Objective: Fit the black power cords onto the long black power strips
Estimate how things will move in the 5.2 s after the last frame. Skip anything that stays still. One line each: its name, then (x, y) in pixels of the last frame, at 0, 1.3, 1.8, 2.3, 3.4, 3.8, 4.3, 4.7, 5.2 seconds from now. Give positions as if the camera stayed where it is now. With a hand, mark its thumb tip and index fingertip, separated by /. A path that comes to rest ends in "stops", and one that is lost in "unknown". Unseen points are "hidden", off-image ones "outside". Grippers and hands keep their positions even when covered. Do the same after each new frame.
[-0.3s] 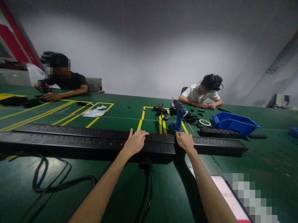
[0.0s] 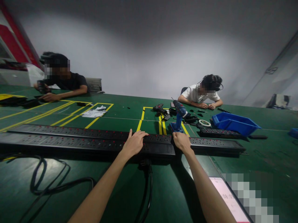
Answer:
black power cord with plug: (149, 170) (149, 174) (150, 146) (147, 145) stops
left hand: (142, 137)/(149, 135) (139, 138)/(146, 135) (139, 139)/(146, 134) (139, 139)/(144, 133) (138, 138)/(143, 132) (139, 138)/(144, 132) stops
right hand: (174, 132)/(175, 138) (145, 163)/(148, 159) (148, 132)/(149, 130) (146, 133)/(148, 135) (144, 128)/(144, 130) (145, 125)/(145, 127) (145, 137)/(147, 130) (144, 137)/(146, 131) (143, 141)/(139, 134)

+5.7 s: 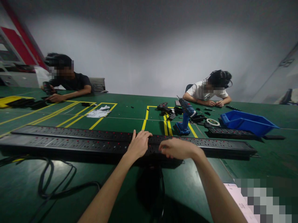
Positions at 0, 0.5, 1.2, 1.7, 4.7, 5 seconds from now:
black power cord with plug: (158, 170) (158, 170) (158, 170) (158, 170) (153, 149) (153, 151)
right hand: (166, 149)/(163, 151) (179, 133)/(181, 138) (173, 132)/(175, 137) (175, 131)/(177, 135) (150, 133)/(150, 133) (150, 133)/(152, 132)

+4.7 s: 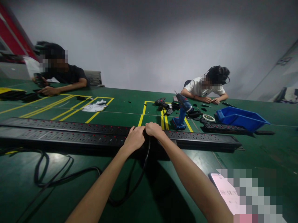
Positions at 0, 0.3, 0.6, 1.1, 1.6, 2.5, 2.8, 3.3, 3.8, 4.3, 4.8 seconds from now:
black power cord with plug: (149, 142) (149, 144) (148, 143) (149, 143) (149, 141) (150, 165) stops
right hand: (146, 127)/(147, 127) (146, 127)/(148, 126) (148, 124)/(148, 126) (165, 121)/(165, 122) (149, 130)/(155, 127) (147, 163)/(146, 157) (155, 153)/(154, 156) (182, 128)/(183, 133) (176, 127)/(177, 132) (175, 127)/(176, 132) (173, 124)/(174, 128)

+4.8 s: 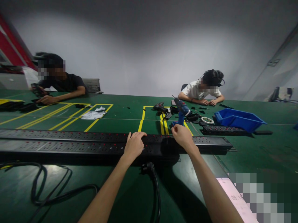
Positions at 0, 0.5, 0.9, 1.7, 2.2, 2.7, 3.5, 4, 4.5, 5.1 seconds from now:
black power cord with plug: (153, 172) (152, 174) (153, 144) (147, 145) (150, 144) (148, 148) (148, 148) (147, 148) (150, 168) (155, 178)
right hand: (172, 129)/(174, 133) (148, 170)/(146, 160) (148, 134)/(151, 136) (146, 133)/(148, 134) (146, 128)/(149, 129) (144, 133)/(146, 132) (146, 137)/(150, 133) (146, 136)/(150, 132) (144, 160)/(142, 153) (171, 136)/(169, 138)

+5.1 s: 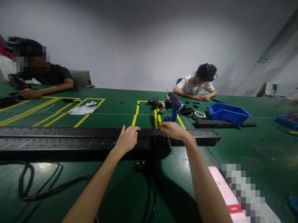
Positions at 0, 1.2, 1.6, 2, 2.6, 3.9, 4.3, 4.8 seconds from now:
black power cord with plug: (146, 171) (146, 171) (148, 171) (141, 150) (142, 141) (142, 140) (142, 141) (140, 144)
long black power strip: (104, 133) (102, 133) (98, 132) stops
right hand: (163, 130)/(161, 132) (166, 125)/(167, 130) (141, 168)/(146, 162) (133, 152)/(134, 140) (139, 124)/(141, 124) (138, 125)/(140, 126) (139, 125)/(141, 125) (140, 131)/(143, 127)

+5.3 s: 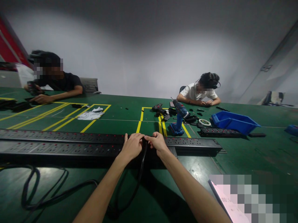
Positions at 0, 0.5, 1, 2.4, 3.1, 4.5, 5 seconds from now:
black power cord with plug: (146, 148) (149, 167) (148, 173) (148, 173) (152, 147) (146, 148) (147, 147)
right hand: (146, 134)/(155, 134) (147, 164)/(148, 161) (177, 132)/(178, 136) (164, 136)/(166, 140) (149, 143)/(149, 139) (144, 136)/(147, 139) (143, 133)/(146, 132)

